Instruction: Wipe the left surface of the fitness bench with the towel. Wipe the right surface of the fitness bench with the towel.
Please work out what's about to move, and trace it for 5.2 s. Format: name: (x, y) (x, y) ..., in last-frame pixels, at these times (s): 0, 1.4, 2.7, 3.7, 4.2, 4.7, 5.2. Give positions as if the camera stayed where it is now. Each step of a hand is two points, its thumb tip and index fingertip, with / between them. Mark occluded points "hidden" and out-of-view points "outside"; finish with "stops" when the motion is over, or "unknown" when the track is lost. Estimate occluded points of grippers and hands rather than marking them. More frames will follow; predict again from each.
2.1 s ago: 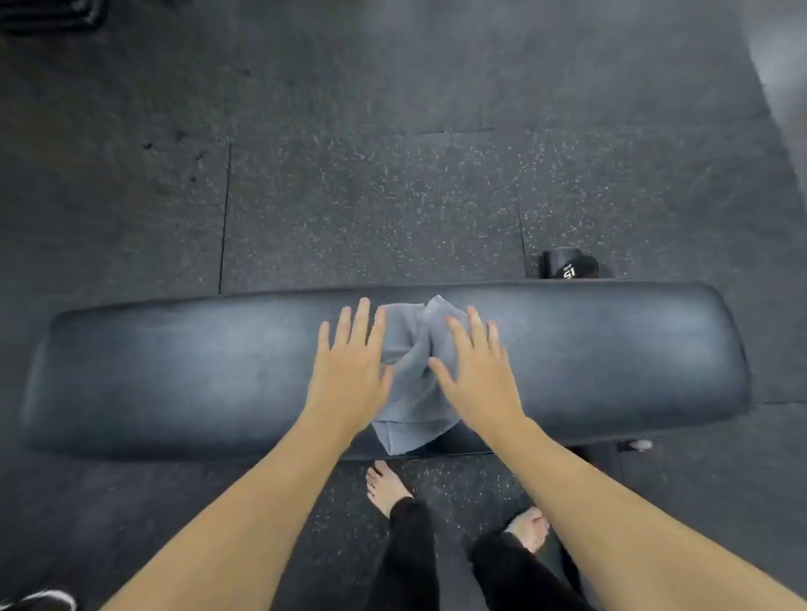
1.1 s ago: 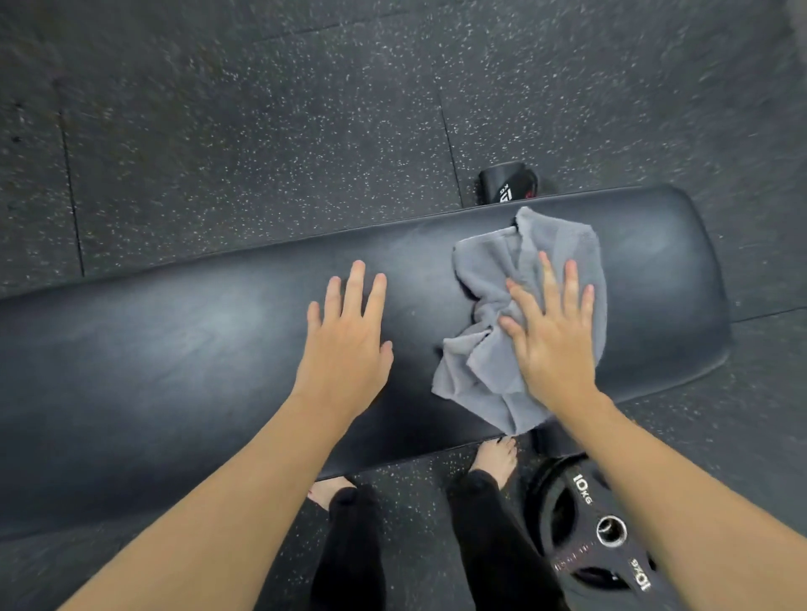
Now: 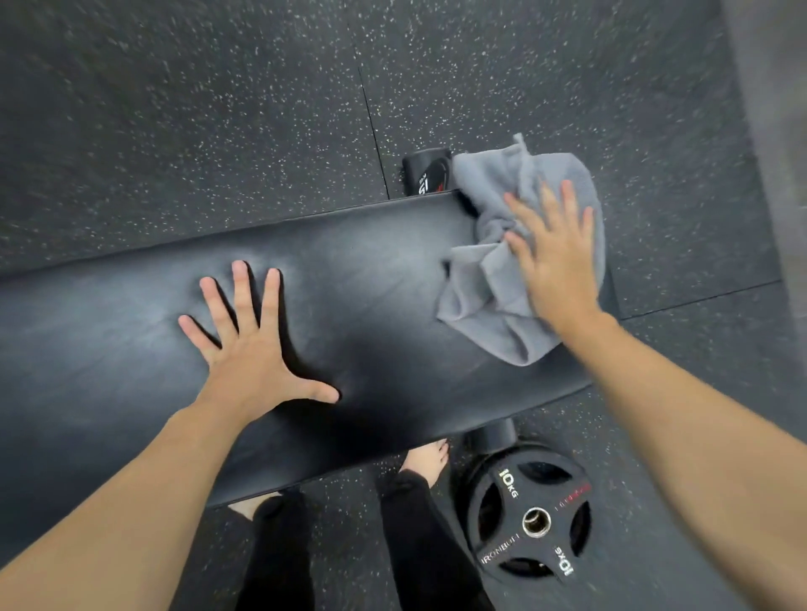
gray towel: (523, 249) (359, 388) outside (7, 455) outside outside outside
left hand: (346, 401)/(271, 270) (143, 432)/(97, 346) outside outside outside outside outside
right hand: (507, 230)/(506, 197) (326, 398)/(347, 352) outside outside/(23, 397) outside outside outside

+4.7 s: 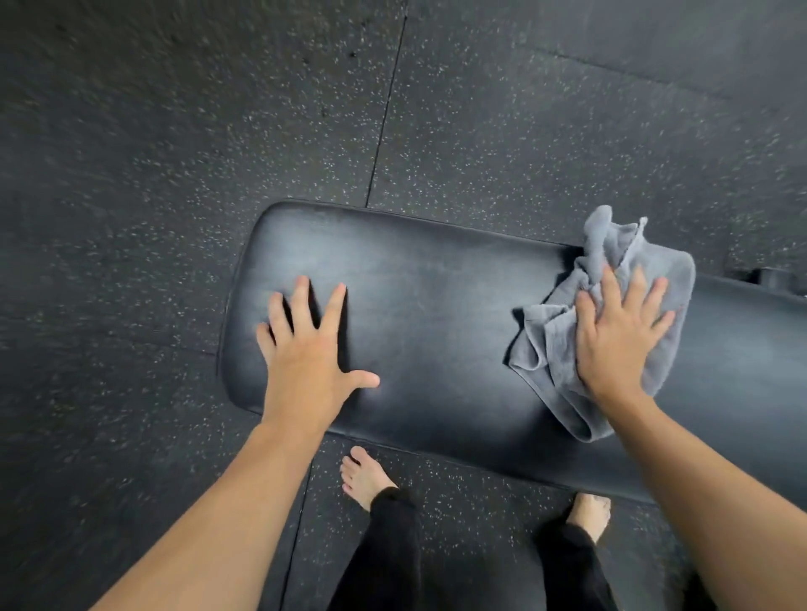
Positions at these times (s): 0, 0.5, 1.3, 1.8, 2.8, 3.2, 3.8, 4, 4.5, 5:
gray towel: (603, 324) (284, 306) (497, 294) (318, 230) (586, 296) (587, 280) (805, 345) outside (708, 317) outside
left hand: (378, 377)/(336, 288) (166, 347)/(177, 308) (393, 342)/(327, 226) (395, 336)/(328, 266) (598, 402)/(534, 279) (648, 382)/(549, 285) (662, 388)/(569, 272) (656, 387)/(569, 271) (628, 380)/(612, 281) outside
right hand: (582, 293)/(599, 271) (241, 302)/(245, 265) (482, 267)/(494, 230) (256, 200)/(279, 210) (551, 231)/(549, 231) (560, 242)/(551, 233) (775, 291)/(766, 300) (776, 286)/(771, 299) (682, 285)/(666, 256) outside

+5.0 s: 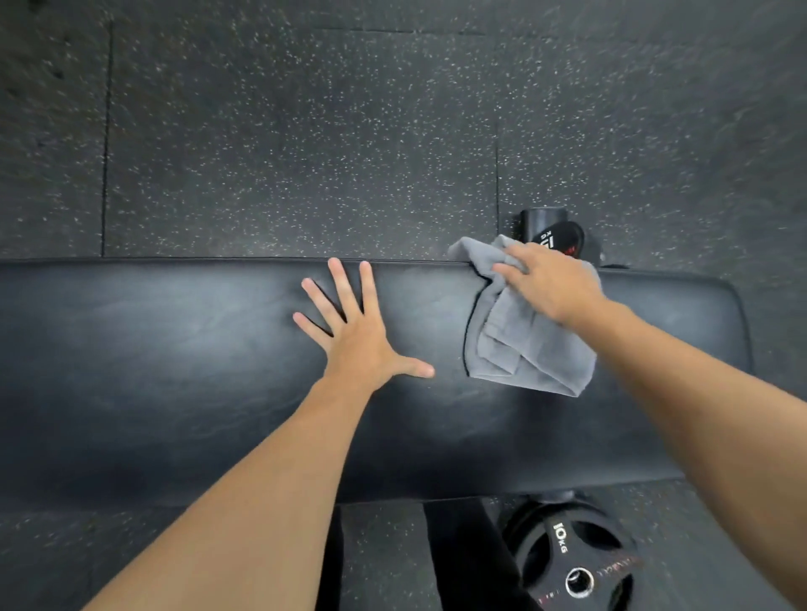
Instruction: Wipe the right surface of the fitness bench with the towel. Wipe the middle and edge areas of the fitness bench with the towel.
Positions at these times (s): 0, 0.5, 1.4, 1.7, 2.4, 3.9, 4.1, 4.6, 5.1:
gray towel: (527, 320) (553, 311) (691, 331) (702, 331) (702, 335) (659, 451) (656, 446) (502, 453) (567, 457)
left hand: (443, 373)/(361, 262) (443, 374)/(361, 263) (441, 379)/(367, 265) (531, 374)/(498, 263) (597, 388)/(557, 262) (524, 446)/(513, 369) (520, 432)/(504, 357) (439, 464)/(427, 407) (404, 478)/(401, 422)
right hand: (498, 262)/(498, 239) (504, 262)/(511, 253) (679, 263)/(665, 266) (680, 262)/(682, 282) (714, 261)/(694, 281) (612, 481)/(643, 447) (610, 477)/(642, 426) (471, 490)/(470, 439) (549, 490)/(543, 445)

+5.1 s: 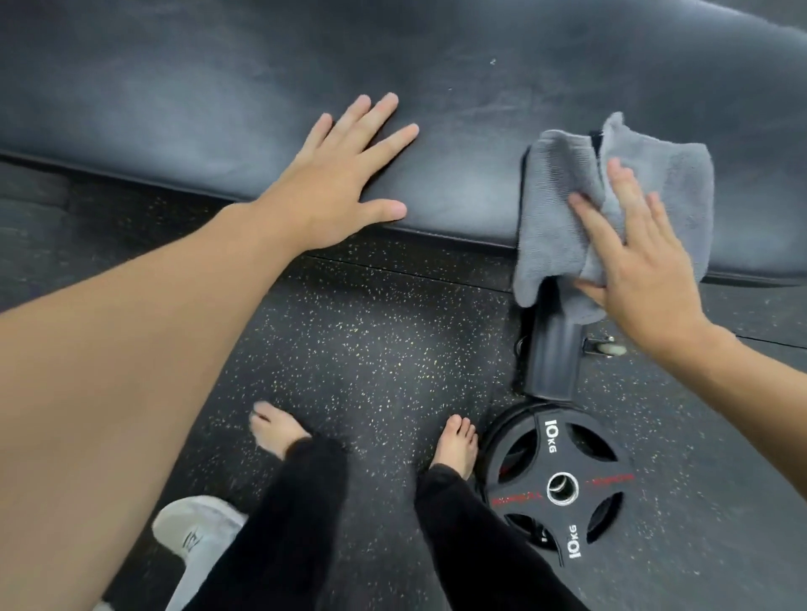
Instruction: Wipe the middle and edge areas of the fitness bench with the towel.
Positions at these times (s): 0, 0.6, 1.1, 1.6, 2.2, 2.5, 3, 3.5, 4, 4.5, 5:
gray towel: (612, 214) (318, 161) (324, 160) (160, 130) (124, 124) (136, 119) outside outside outside outside outside
left hand: (401, 203)/(411, 119) (235, 178)/(236, 90) (102, 138)/(86, 42) (58, 126)/(46, 30) outside outside outside outside outside outside outside
right hand: (573, 280)/(586, 185) (290, 226)/(269, 130) (306, 233)/(285, 140) (152, 198)/(104, 93) (141, 193)/(61, 91) (147, 198)/(68, 76) outside (1, 185)/outside outside outside outside

